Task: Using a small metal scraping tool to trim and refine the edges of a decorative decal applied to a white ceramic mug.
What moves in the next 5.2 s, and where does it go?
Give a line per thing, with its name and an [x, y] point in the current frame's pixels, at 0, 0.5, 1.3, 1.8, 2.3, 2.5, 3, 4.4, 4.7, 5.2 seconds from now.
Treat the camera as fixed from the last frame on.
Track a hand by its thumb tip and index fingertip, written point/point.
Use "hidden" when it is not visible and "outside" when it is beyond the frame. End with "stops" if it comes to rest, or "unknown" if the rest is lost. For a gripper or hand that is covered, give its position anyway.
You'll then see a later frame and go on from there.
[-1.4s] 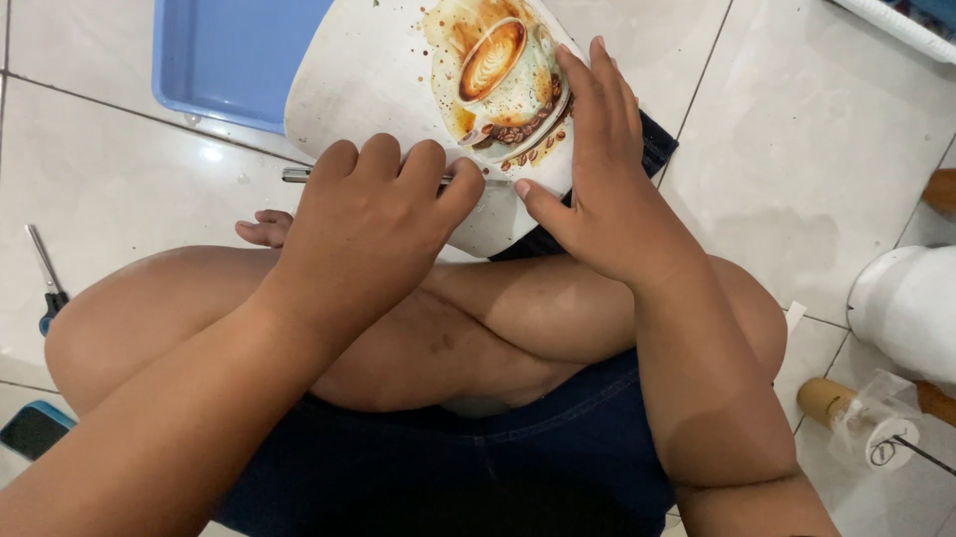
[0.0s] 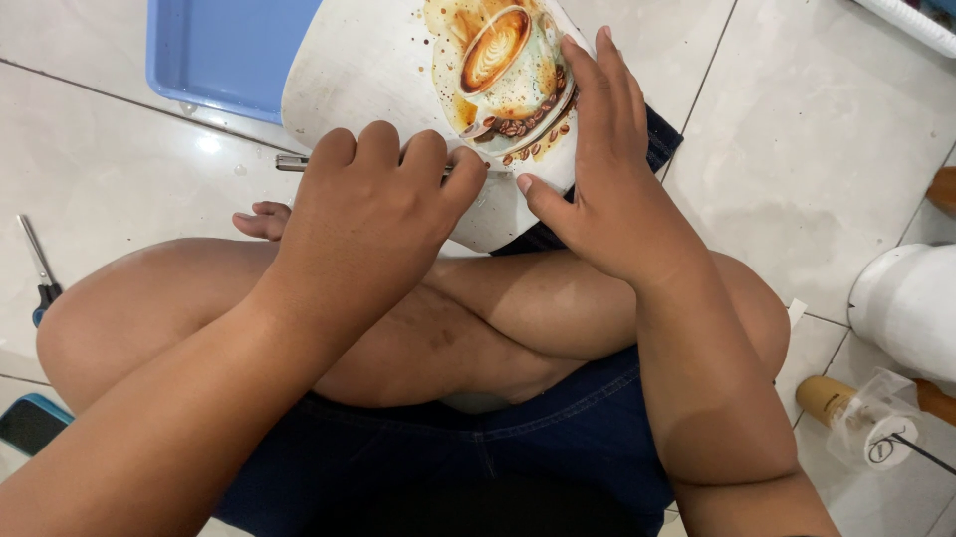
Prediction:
small metal scraping tool: [388, 164] [384, 164] [385, 173] [391, 179] [490, 197] [496, 195] [499, 194] [498, 192] [496, 194] [492, 200]
left hand: [415, 160]/[437, 173] [405, 160]/[430, 171] [403, 169]/[431, 176] [410, 174]/[436, 178] [451, 234]/[456, 238] [457, 231]/[464, 235] [463, 227]/[468, 238] [462, 227]/[469, 242] [456, 231]/[466, 246] [444, 227]/[450, 246]

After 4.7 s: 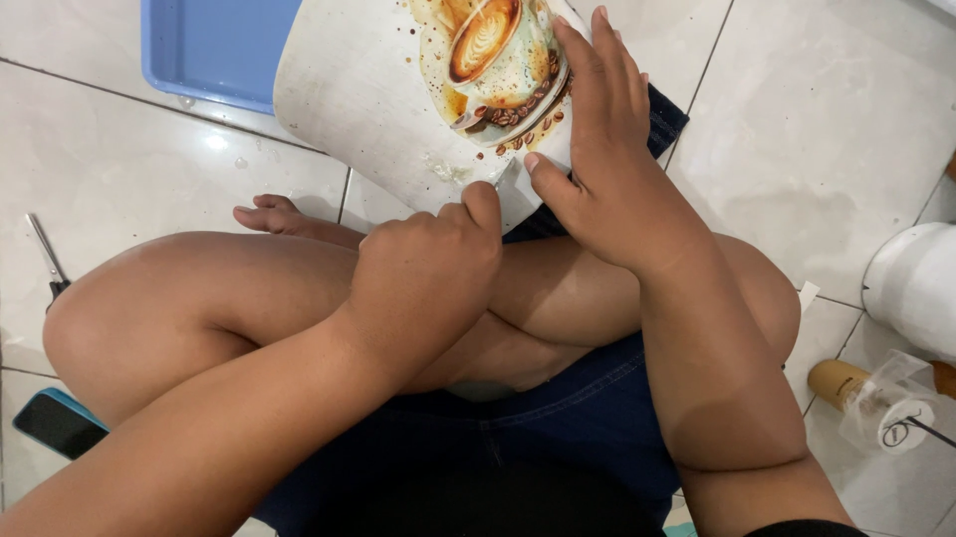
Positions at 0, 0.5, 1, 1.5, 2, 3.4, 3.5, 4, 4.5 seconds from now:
small metal scraping tool: [494, 183] [491, 190] [492, 187] [493, 188] [488, 177] [488, 193] [477, 188] [442, 155] [219, 8]
left hand: [455, 222]/[466, 237] [443, 218]/[450, 238] [443, 219]/[451, 238] [449, 217]/[456, 237] [454, 213]/[453, 224] [472, 212]/[448, 218] [465, 205]/[441, 213] [471, 148]/[410, 141] [301, 77]/[266, 85]
right hand: [529, 156]/[559, 31] [530, 159]/[557, 32] [531, 159]/[555, 30] [527, 159]/[555, 28] [527, 160]/[555, 30] [522, 160]/[554, 29] [522, 160]/[552, 29] [519, 147]/[554, 31] [533, 134]/[604, 16]

